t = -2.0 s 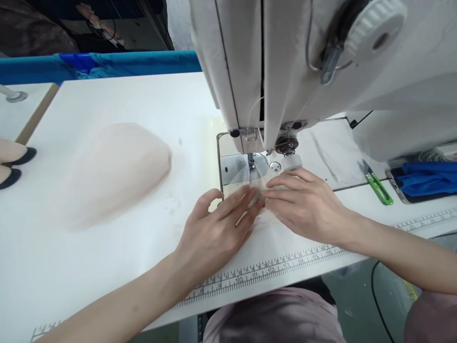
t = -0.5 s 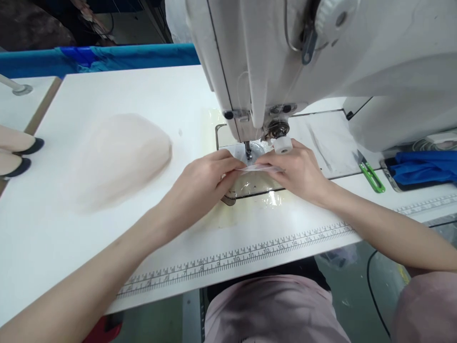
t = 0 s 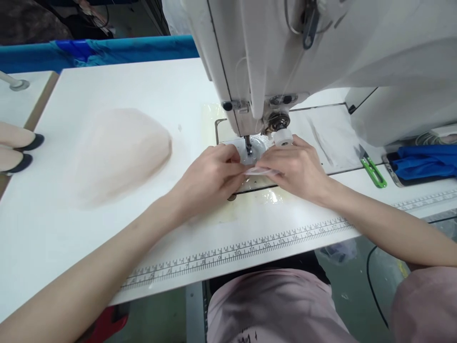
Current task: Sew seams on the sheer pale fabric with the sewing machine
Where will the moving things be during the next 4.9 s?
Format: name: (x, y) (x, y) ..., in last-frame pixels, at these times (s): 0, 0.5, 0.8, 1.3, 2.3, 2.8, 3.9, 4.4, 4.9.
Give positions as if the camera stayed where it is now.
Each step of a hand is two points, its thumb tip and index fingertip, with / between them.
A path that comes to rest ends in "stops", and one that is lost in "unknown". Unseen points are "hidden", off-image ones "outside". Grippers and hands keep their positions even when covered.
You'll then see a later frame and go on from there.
sheer pale fabric piece: (251, 170) (253, 171) (251, 165) (250, 159) (249, 155) (246, 160) (250, 161) (251, 163) (253, 170)
left hand: (247, 172)/(250, 176) (242, 183)/(257, 173) (242, 175)/(254, 163) (240, 172)/(256, 163) (241, 165)/(249, 158) (245, 173)/(234, 167) (253, 186)/(254, 162) (256, 185)/(255, 160) (259, 200)/(256, 164)
right hand: (260, 164)/(258, 169) (264, 169)/(259, 177) (263, 162)/(257, 170) (265, 162)/(256, 165) (264, 158)/(256, 158) (276, 157)/(258, 159) (261, 163)/(257, 156) (262, 162)/(258, 156) (265, 169)/(259, 170)

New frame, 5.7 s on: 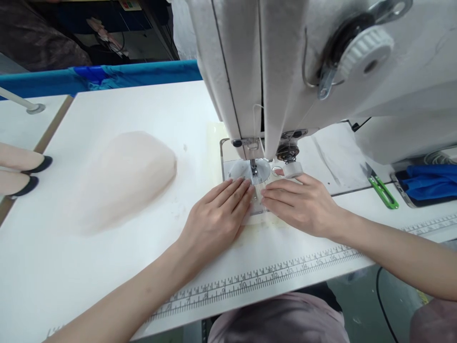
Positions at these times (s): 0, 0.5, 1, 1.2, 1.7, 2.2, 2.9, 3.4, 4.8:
sheer pale fabric piece: (258, 197) (258, 194) (257, 191) (257, 190) (256, 188) (256, 182) (253, 175) (252, 174) (261, 210)
left hand: (250, 209)/(258, 190) (250, 207)/(258, 188) (249, 206)/(258, 191) (248, 205)/(257, 189) (253, 210)/(257, 190) (254, 206)/(255, 184) (255, 197)/(253, 173) (249, 191)/(242, 169) (256, 209)/(249, 205)
right hand: (271, 197)/(268, 204) (271, 197)/(265, 199) (271, 191)/(263, 192) (270, 192)/(263, 191) (269, 194)/(261, 192) (264, 192)/(259, 183) (264, 186)/(259, 175) (272, 182)/(266, 178) (263, 204)/(259, 205)

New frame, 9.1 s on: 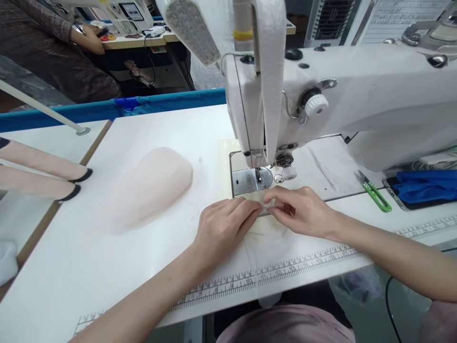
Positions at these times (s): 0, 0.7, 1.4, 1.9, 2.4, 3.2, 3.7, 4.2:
sheer pale fabric piece: (265, 212) (262, 212) (264, 204) (266, 200) (265, 200) (263, 196) (264, 194) (263, 192)
left hand: (259, 209)/(257, 210) (258, 208)/(261, 202) (262, 207)/(261, 201) (266, 219)/(271, 207) (260, 210)/(270, 198) (261, 207)/(266, 193) (261, 206)/(265, 191) (261, 204)/(264, 189)
right hand: (275, 208)/(264, 205) (272, 206)/(266, 209) (277, 197)/(274, 204) (271, 187)/(268, 185) (286, 176)/(278, 167) (271, 191)/(270, 183) (273, 188)/(270, 180) (272, 187)/(267, 175)

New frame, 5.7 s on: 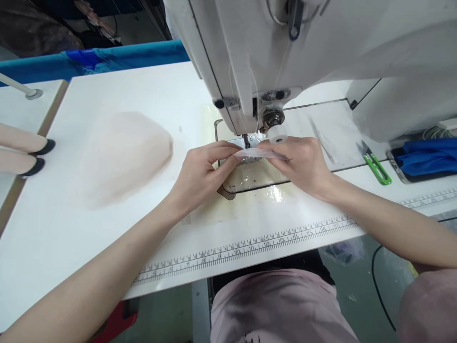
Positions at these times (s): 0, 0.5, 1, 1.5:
sheer pale fabric piece: (251, 154) (251, 156) (253, 168) (254, 167)
narrow white sheer strip: (256, 152) (254, 154) (255, 169) (256, 168)
left hand: (240, 153)/(251, 160) (242, 158)/(249, 155) (242, 167)/(249, 166) (244, 167)/(251, 165)
right hand: (265, 150)/(255, 148) (261, 144)/(250, 147) (272, 165)/(263, 173) (273, 160)/(262, 168)

